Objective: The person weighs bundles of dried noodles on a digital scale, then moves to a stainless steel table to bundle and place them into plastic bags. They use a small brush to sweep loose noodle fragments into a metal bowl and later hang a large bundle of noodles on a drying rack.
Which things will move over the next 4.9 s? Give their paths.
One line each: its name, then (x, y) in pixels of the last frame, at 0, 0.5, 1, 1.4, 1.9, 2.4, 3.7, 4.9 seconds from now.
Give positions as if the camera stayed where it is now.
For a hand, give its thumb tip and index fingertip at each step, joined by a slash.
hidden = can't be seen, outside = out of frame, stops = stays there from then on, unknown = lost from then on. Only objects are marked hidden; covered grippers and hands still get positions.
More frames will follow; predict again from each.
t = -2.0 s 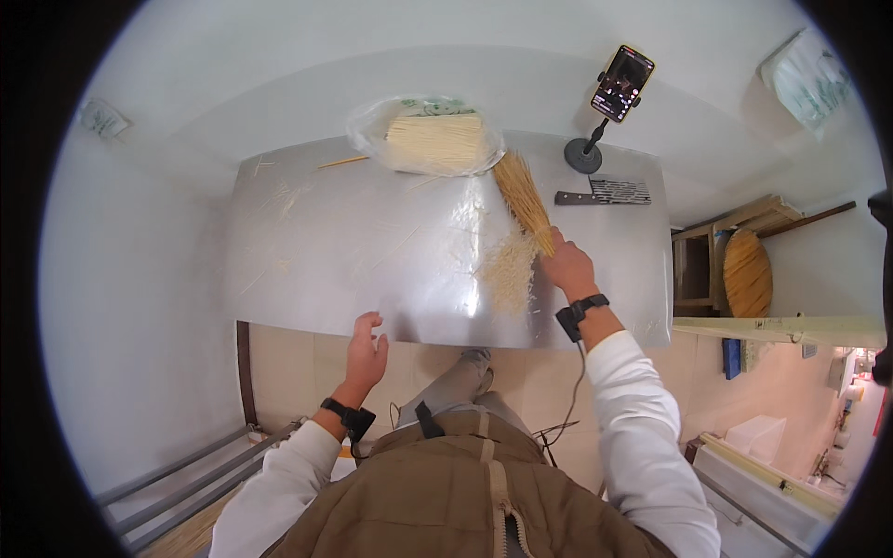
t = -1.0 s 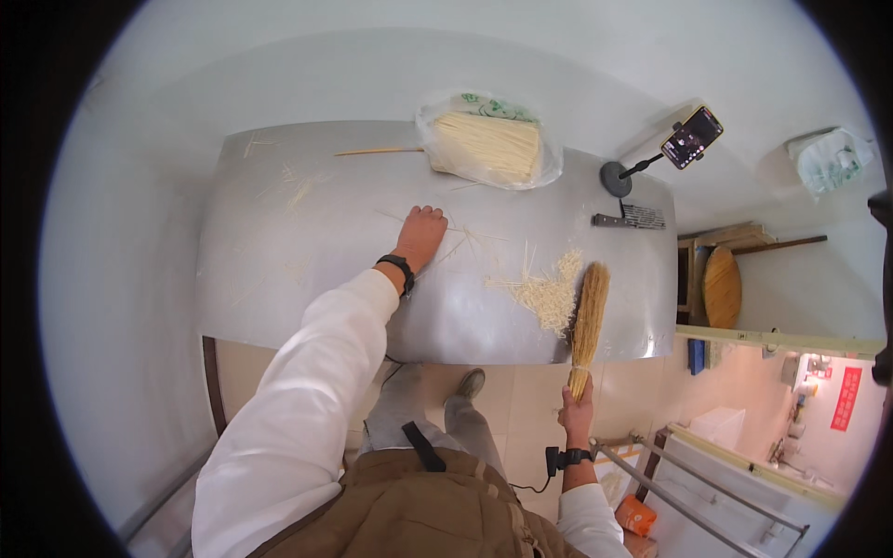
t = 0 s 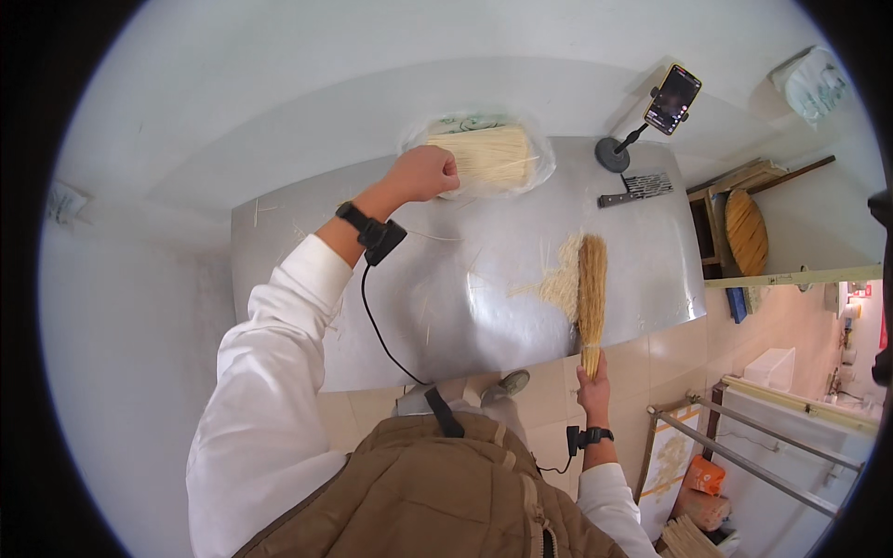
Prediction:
straw hand brush: (592, 297) (592, 299) (594, 299) (593, 297) (592, 295) (551, 265) (484, 292) (309, 263)
pile of noodle fragments: (561, 283) (561, 283) (561, 283) (561, 283) (561, 283) (561, 283) (463, 297) (302, 276)
left hand: (452, 182)/(444, 183) (476, 209)/(472, 205) (460, 215)/(452, 219) (449, 252)/(446, 253) (471, 155)/(465, 151) (410, 385)/(412, 372) (384, 466)/(378, 451) (305, 505)/(305, 500)
right hand: (580, 368)/(601, 348) (582, 370)/(600, 351) (585, 372)/(606, 352) (585, 368)/(604, 347) (586, 364)/(606, 345) (563, 336)/(580, 306) (504, 362)/(516, 334) (324, 316)/(339, 290)

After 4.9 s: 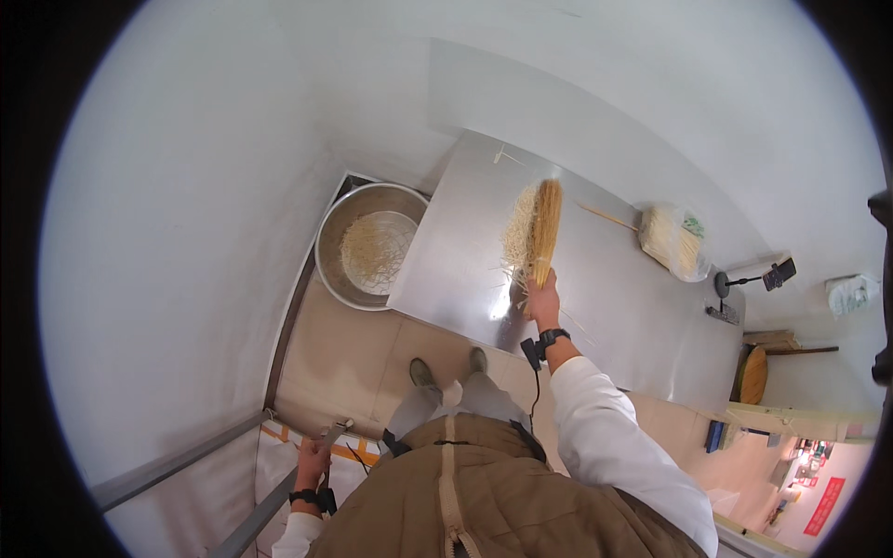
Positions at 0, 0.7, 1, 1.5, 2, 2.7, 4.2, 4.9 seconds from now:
straw hand brush: (546, 230) (434, 169) (513, 179) (512, 225) (465, 183) (561, 321) (564, 177) (576, 183)
pile of noodle fragments: (519, 234) (505, 227) (505, 240) (503, 248) (391, 231) (369, 244) (369, 244) hidden
left hand: (327, 450)/(326, 444) (379, 496)/(374, 490) (379, 478)/(375, 472) (368, 470)/(364, 465) (369, 474)/(366, 469) (340, 440)/(338, 431) (359, 416)/(356, 411) (501, 379)/(501, 376)
right hand: (532, 278)/(552, 267) (450, 212)/(464, 196) (523, 237)/(535, 216) (510, 277)/(529, 258) (482, 244)/(493, 222) (537, 377)/(558, 365) (485, 189)/(498, 187) (558, 469)/(551, 469)

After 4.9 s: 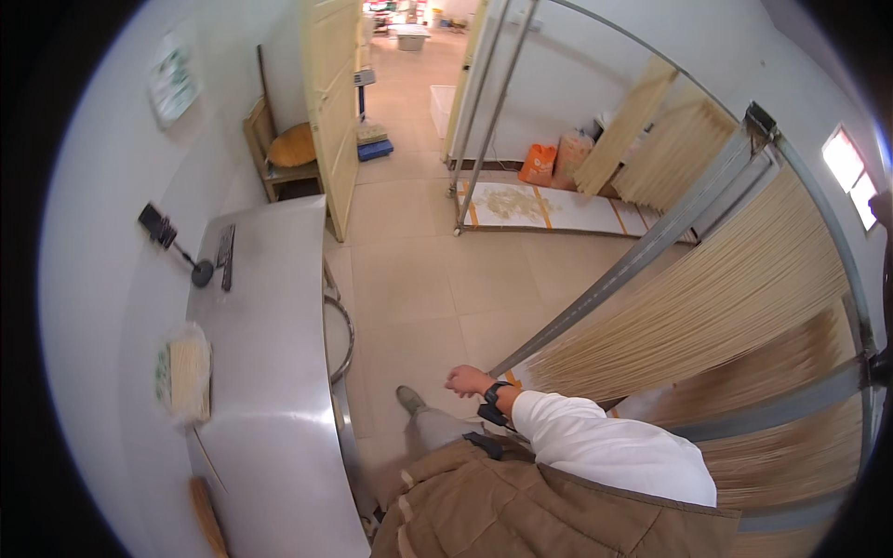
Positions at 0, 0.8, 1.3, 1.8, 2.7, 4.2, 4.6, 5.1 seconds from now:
bundle of long noodles on white rods: (624, 128) (624, 128) (624, 128) (624, 128) (624, 128) (624, 128) (618, 85) (617, 84)
left hand: (388, 489)/(386, 486) (351, 362)/(351, 364) (370, 257)/(370, 262) (430, 220)/(426, 225) (565, 178)/(563, 181) (652, 114)/(640, 100) (649, 99)/(638, 89) (641, 95)/(632, 90)
right hand: (445, 385)/(448, 387) (459, 279)/(459, 286) (525, 315)/(522, 320) (561, 301)/(556, 304) (630, 290)/(625, 292) (640, 85)/(628, 84) (631, 75)/(617, 73) (642, 84)/(629, 81)

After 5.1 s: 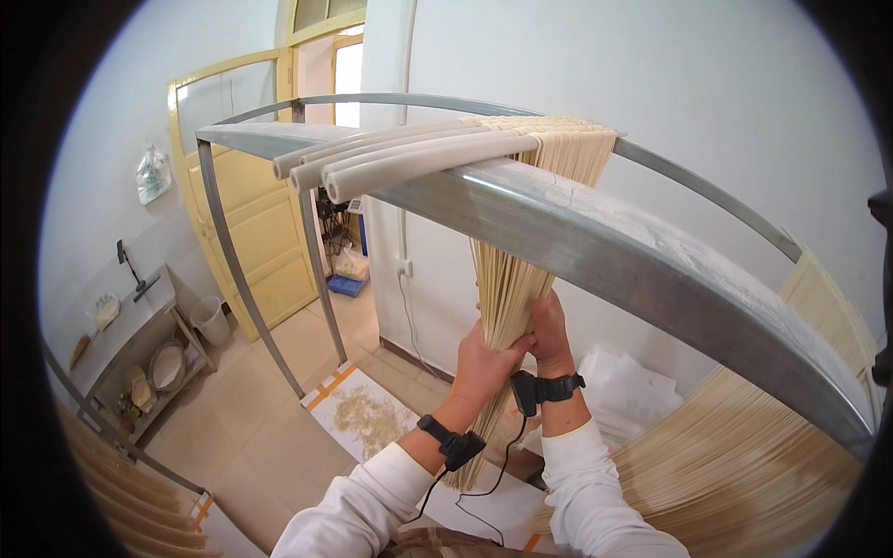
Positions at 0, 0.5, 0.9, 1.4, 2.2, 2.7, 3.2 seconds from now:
bundle of long noodles on white rods: (511, 286) (524, 286) (525, 286) (536, 278) (521, 289) (392, 298) (246, 337)
left hand: (532, 337)/(511, 313) (528, 327)/(514, 313) (529, 330)/(513, 309) (530, 331)/(525, 310) (523, 365)/(524, 342) (383, 394)/(382, 370) (227, 380)/(226, 365)
right hand: (541, 291)/(506, 275) (549, 260)/(505, 259) (552, 258)/(506, 258) (538, 270)/(520, 266) (503, 308)/(519, 300) (344, 349)/(362, 329) (185, 343)/(191, 335)

